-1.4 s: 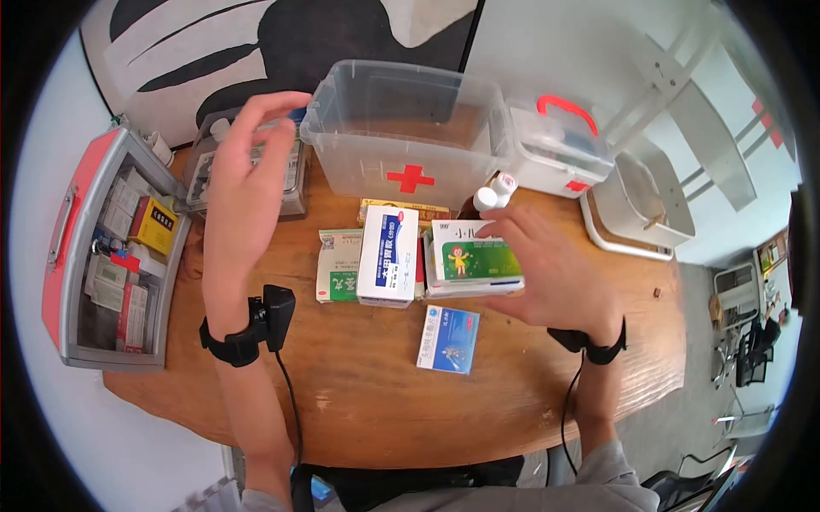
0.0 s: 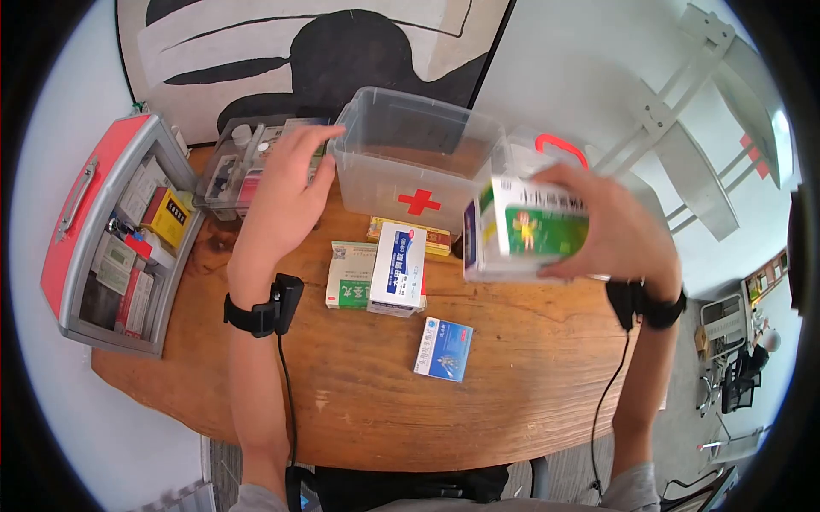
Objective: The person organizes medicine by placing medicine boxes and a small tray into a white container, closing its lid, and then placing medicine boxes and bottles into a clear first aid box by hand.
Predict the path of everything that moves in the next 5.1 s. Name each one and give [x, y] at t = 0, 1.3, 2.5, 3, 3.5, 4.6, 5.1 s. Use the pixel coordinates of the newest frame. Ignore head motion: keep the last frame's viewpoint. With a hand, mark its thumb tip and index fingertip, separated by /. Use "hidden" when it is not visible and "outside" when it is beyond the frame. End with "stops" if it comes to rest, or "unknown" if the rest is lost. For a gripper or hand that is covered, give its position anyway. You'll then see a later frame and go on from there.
stack of medicine boxes with green cartoon box on top: [528, 228] [436, 159] [407, 155] stops
white medicine box with dark blue label: [398, 268] [398, 268] [423, 282] [503, 308] stops
flat cream and green medicine box: [359, 275] [359, 275] [359, 275] [359, 275] [363, 279] [420, 156] [414, 152]
left hand: [328, 156]/[336, 130] [341, 178]/[354, 155] stops
right hand: [545, 269]/[537, 186] [441, 170]/[428, 139] [429, 318]/[437, 239] [494, 316]/[511, 256] [392, 310]/[376, 262] [438, 177]/[428, 140] [437, 175]/[423, 134]

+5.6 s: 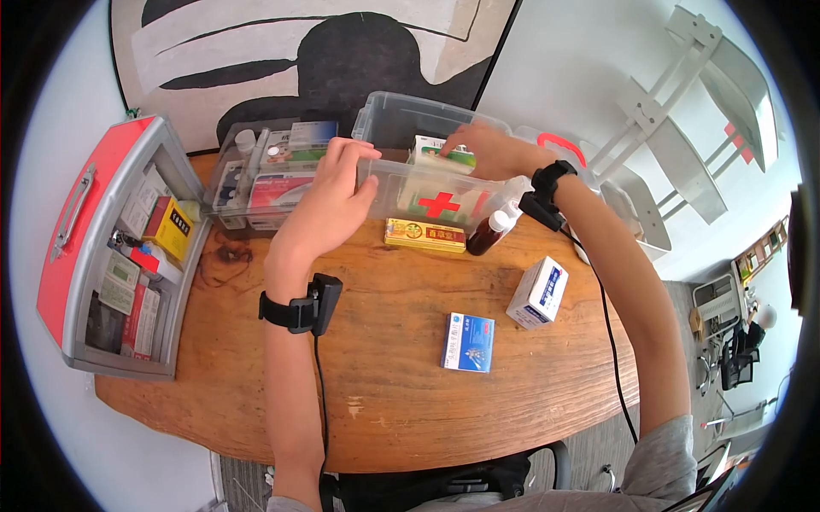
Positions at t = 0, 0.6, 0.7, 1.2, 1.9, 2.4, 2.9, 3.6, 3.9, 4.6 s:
small blue medicine box: [468, 343] [468, 343] [468, 343] [468, 343] [508, 152] [470, 190] [476, 211] stops
long yellow medicine box: [425, 236] [425, 236] [425, 236] [425, 236] [425, 236] [425, 236] [425, 236] [425, 236] [413, 242] [486, 87]
right hand: [464, 178]/[445, 150] [462, 187]/[460, 166] [462, 186]/[460, 165] [496, 319]/[495, 298] [478, 202]/[515, 117] [468, 170]/[463, 164] [432, 156]/[457, 181] [438, 234]/[440, 226] [434, 262]/[438, 239] [473, 89]/[486, 85]

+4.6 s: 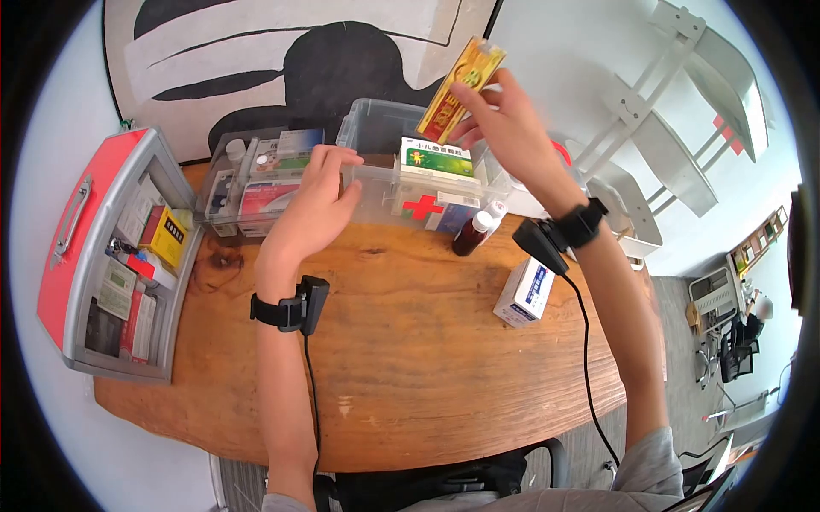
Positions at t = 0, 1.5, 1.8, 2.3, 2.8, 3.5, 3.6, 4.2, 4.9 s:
white medicine box with dark blue label: [525, 293] [521, 295] [520, 290] [385, 139] [369, 147] [374, 163] stops
long yellow medicine box: [460, 91] [428, 200] stops
brown bottle with white cap: [471, 234] [471, 234] [471, 234] [471, 234] [471, 234] [471, 234] [471, 234] [454, 257] [369, 155]
right hand: [448, 94]/[463, 88] [518, 311]/[528, 268] [521, 313]/[527, 249] [383, 152]/[401, 99] [374, 172]/[362, 129] [482, 223]/[486, 210] [479, 246]/[483, 229] [456, 261]/[460, 242] [361, 175]/[361, 161]

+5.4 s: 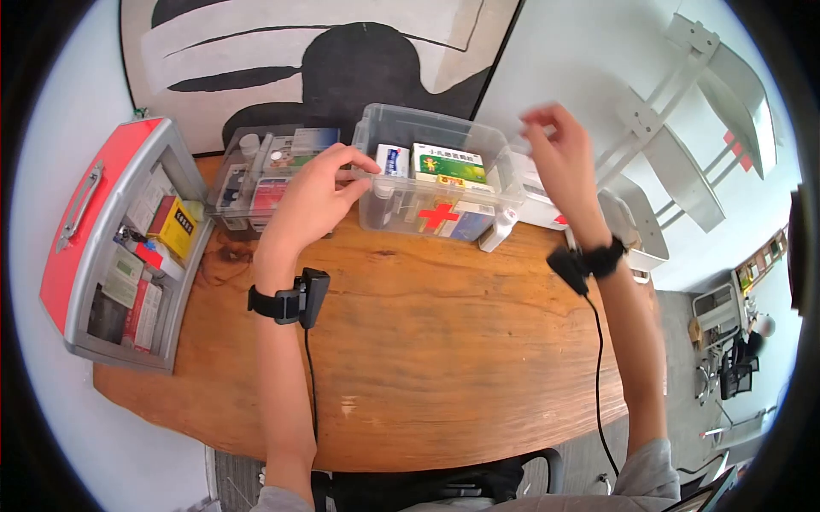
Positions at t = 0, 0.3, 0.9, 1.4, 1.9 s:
white medicine bottle: [497, 230] [498, 232] [499, 200] [408, 163] [410, 174]
right hand: [522, 131]/[518, 126] [502, 239]/[518, 220] [518, 215]/[536, 179] [414, 162]/[404, 145] [417, 168]/[402, 157]

